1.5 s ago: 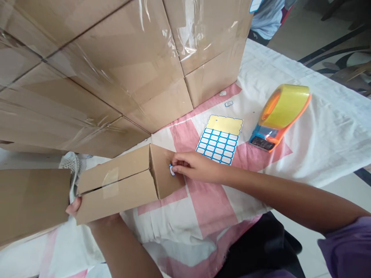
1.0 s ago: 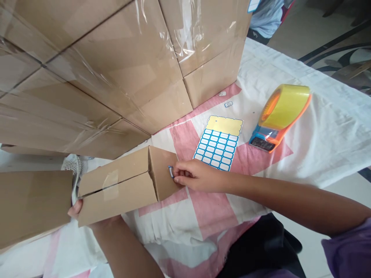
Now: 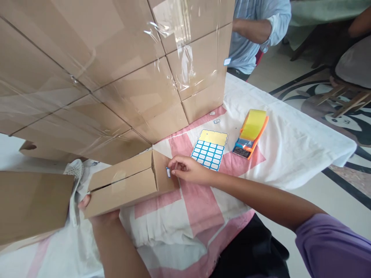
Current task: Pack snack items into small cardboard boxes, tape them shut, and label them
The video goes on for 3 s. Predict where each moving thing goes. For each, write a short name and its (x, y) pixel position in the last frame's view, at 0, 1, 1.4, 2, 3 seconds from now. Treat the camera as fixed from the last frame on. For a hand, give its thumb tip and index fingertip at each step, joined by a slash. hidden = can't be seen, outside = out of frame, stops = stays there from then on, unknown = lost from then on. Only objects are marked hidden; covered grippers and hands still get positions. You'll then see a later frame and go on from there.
small taped cardboard box: (130, 182) (213, 117) (230, 86) (239, 68) (237, 70)
left hand: (85, 193)/(101, 180) (94, 194)/(111, 176) (104, 187)/(115, 174) (107, 181)/(120, 174) (117, 180)/(127, 174)
right hand: (171, 173)/(169, 169) (272, 161)/(309, 71) unknown

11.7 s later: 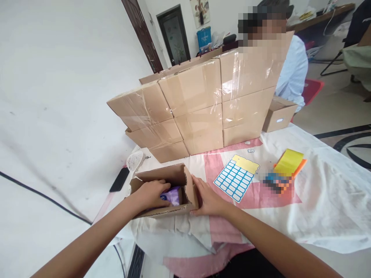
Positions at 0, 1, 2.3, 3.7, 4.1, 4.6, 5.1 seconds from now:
small cardboard box with open flaps: (162, 191) (168, 193) (163, 187) (171, 188) (173, 189) (174, 187) (175, 192)
purple snack packet: (168, 197) (157, 189) (176, 189) stops
left hand: (172, 205)/(169, 196) (163, 200)/(153, 198) (114, 199)/(112, 186) (146, 207)/(154, 195) (146, 209)/(154, 200) (147, 209)/(154, 200) unknown
right hand: (192, 218)/(190, 175) (189, 216)/(192, 174) (191, 214)/(191, 174) (197, 205)/(194, 173) (197, 205)/(194, 174) (197, 205)/(190, 181) (195, 201)/(190, 189)

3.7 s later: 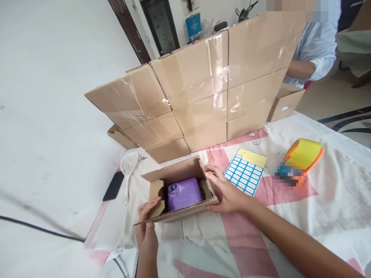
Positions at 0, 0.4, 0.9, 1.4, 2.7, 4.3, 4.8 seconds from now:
small cardboard box with open flaps: (177, 193) (180, 194) (181, 192) (184, 201) (187, 202) (194, 200) (195, 200)
right hand: (208, 210)/(202, 174) (208, 210)/(203, 176) (210, 211)/(201, 186) (207, 206)/(200, 193) (202, 181)/(202, 158) (304, 161)/(311, 157) unknown

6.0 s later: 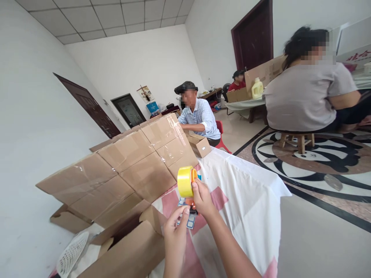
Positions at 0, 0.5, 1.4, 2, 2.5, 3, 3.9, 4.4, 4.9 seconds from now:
orange and blue tape dispenser with yellow roll: (188, 189) (192, 190) (187, 198) (182, 202) (178, 204) (177, 203) (172, 209) (169, 213) (188, 199)
piece of clear tape: hidden hidden hidden hidden hidden hidden (184, 239) (181, 249) (165, 238)
left hand: (188, 209)/(190, 207) (194, 223)/(195, 228) (189, 226)/(190, 232) (187, 232)/(187, 239) (180, 231)/(183, 241) (181, 229)/(185, 236) (177, 233)/(185, 240) (173, 248)/(182, 250) (160, 239)/(167, 238)
right hand: (193, 183)/(192, 192) (198, 175)/(197, 186) (193, 177)/(189, 187) (188, 180)/(186, 192) (186, 182)/(184, 192) (183, 182)/(184, 192) unknown

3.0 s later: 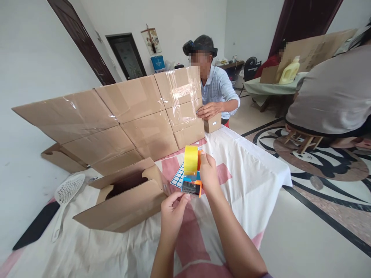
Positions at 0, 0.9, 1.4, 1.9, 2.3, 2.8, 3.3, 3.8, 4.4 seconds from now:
small cardboard box with open flaps: (125, 197) (125, 197) (125, 197) (125, 197) (125, 197) (124, 197) (132, 200) (116, 209) (113, 208)
orange and blue tape dispenser with yellow roll: (192, 170) (186, 174) (183, 177) (200, 168) (208, 164) (157, 181) (157, 181) (157, 181) (187, 167)
piece of clear tape: hidden (196, 204) (194, 213) (175, 199) (132, 182) (93, 194) (107, 188) (107, 186) (107, 190)
left hand: (188, 193)/(190, 199) (191, 198)/(196, 205) (187, 211)/(194, 213) (170, 199)/(177, 199) (120, 180)/(129, 182) (78, 197)/(91, 195) (98, 190)/(108, 185) (103, 190)/(110, 182) (102, 191)/(111, 185)

